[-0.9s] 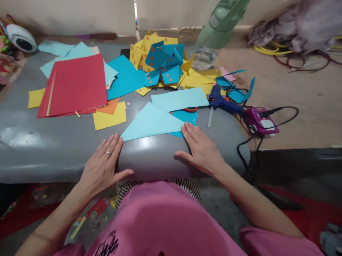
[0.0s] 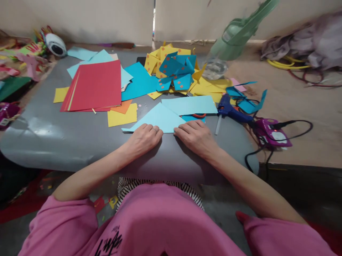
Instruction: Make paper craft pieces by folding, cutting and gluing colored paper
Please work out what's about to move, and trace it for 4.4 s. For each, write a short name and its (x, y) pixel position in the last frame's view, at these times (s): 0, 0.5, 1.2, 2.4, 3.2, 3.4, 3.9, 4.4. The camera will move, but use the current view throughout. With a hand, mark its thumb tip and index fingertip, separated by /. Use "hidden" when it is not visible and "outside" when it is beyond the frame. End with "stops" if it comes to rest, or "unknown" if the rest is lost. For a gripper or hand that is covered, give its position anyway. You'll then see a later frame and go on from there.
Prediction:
left hand: (154, 131)/(154, 138) (155, 128)/(154, 133) (158, 126)/(153, 127) (129, 122)/(124, 124) (171, 150)/(162, 127) stops
right hand: (176, 132)/(175, 132) (174, 126)/(174, 131) (170, 126)/(171, 128) (170, 124)/(174, 128) (169, 124)/(173, 128) (170, 123)/(173, 127) (178, 124)/(184, 128) (180, 133)/(174, 123)

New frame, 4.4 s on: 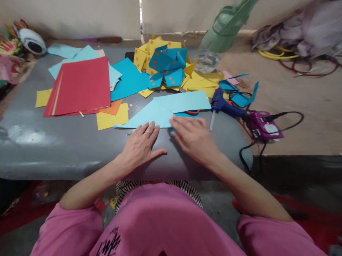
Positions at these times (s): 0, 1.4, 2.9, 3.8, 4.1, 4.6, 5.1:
light blue folded paper triangle: (153, 116) (154, 114) (142, 103) (165, 109) (164, 111) (170, 113) (173, 118)
left hand: (166, 151)/(158, 126) (160, 150)/(149, 127) (147, 111)/(149, 117) (159, 99)/(156, 107) (163, 112)/(164, 106) (166, 128)/(167, 129) (167, 128)/(157, 134)
right hand: (173, 132)/(167, 122) (157, 141)/(154, 127) (156, 131)/(160, 136) (166, 124)/(156, 127) (171, 123)/(156, 127) (165, 115)/(174, 120) (169, 110)/(172, 103)

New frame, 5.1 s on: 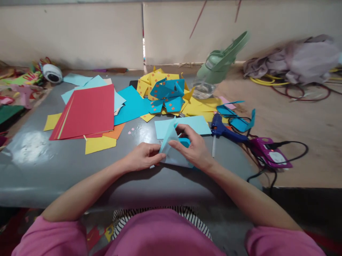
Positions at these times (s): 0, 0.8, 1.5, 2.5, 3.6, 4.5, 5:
light blue folded paper triangle: (172, 146) (176, 161) (176, 164) (155, 133) (152, 133) (153, 137) (148, 123)
left hand: (166, 155)/(156, 161) (168, 157)/(158, 165) (169, 158)/(156, 167) (141, 127)/(139, 136) (133, 126)/(132, 132) (141, 134)/(144, 128) (154, 136)/(148, 135)
right hand: (167, 140)/(171, 130) (165, 143)/(176, 148) (168, 143)/(177, 152) (171, 145)/(186, 146) (180, 142)/(189, 141) (183, 136)/(191, 130) (181, 134)/(189, 132)

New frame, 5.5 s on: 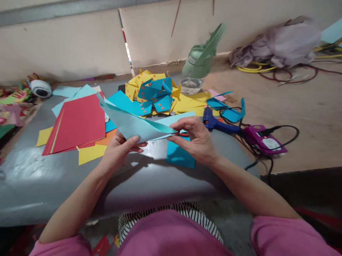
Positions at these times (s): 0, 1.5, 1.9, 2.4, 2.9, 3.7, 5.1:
light blue folded paper triangle: (135, 126) (139, 138) (139, 137) (139, 129) (137, 127) (150, 124) (133, 123)
left hand: (140, 135)/(136, 134) (131, 128)/(134, 129) (129, 125)/(129, 130) (98, 122)/(132, 127) (146, 132)/(144, 133) (160, 145)/(159, 158) (139, 132)/(145, 143)
right hand: (167, 137)/(173, 128) (161, 144)/(172, 144) (161, 142)/(165, 135) (161, 139)/(165, 140) (156, 143)/(158, 144) (154, 146)/(154, 149) (156, 141)/(162, 148)

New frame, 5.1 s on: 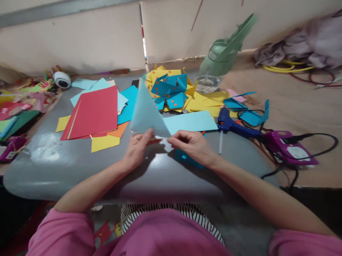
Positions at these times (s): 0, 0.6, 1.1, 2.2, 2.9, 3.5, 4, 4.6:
light blue folded paper triangle: (146, 117) (160, 119) (158, 118) (158, 126) (141, 117) (144, 115) stops
light blue paper strip: (190, 122) (190, 122) (190, 122) (190, 122) (190, 122) (179, 123) (174, 118) (179, 116)
red and yellow handled scissors: (197, 133) (197, 133) (197, 133) (197, 133) (197, 133) (197, 133) (197, 133) (193, 126)
left hand: (151, 126)/(156, 139) (156, 127)/(159, 142) (142, 118)/(157, 125) (159, 132)/(164, 138) (147, 124)/(149, 122) (150, 124)/(150, 124) (152, 127)/(151, 126) (153, 127)/(149, 132)
right hand: (168, 138)/(173, 145) (165, 140)/(172, 148) (169, 136)/(178, 142) (161, 138)/(170, 147) (216, 136)/(212, 136) (195, 123)/(193, 125) (185, 118)/(185, 117) (196, 124)/(202, 122)

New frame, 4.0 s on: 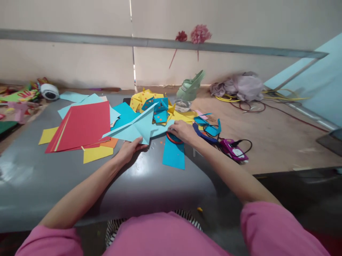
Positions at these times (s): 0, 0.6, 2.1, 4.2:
light blue folded paper triangle: (137, 127) (138, 127) (118, 119) (129, 107)
light blue paper strip: (160, 129) (164, 128) (143, 148) (143, 148)
red and yellow handled scissors: (173, 137) (177, 135) (185, 145) (164, 147)
left hand: (144, 136)/(142, 136) (144, 137)/(140, 141) (129, 124)/(125, 126) (138, 114)/(134, 117)
right hand: (169, 129)/(168, 129) (177, 135)/(181, 133) (170, 160)/(173, 154) (156, 153)/(162, 158)

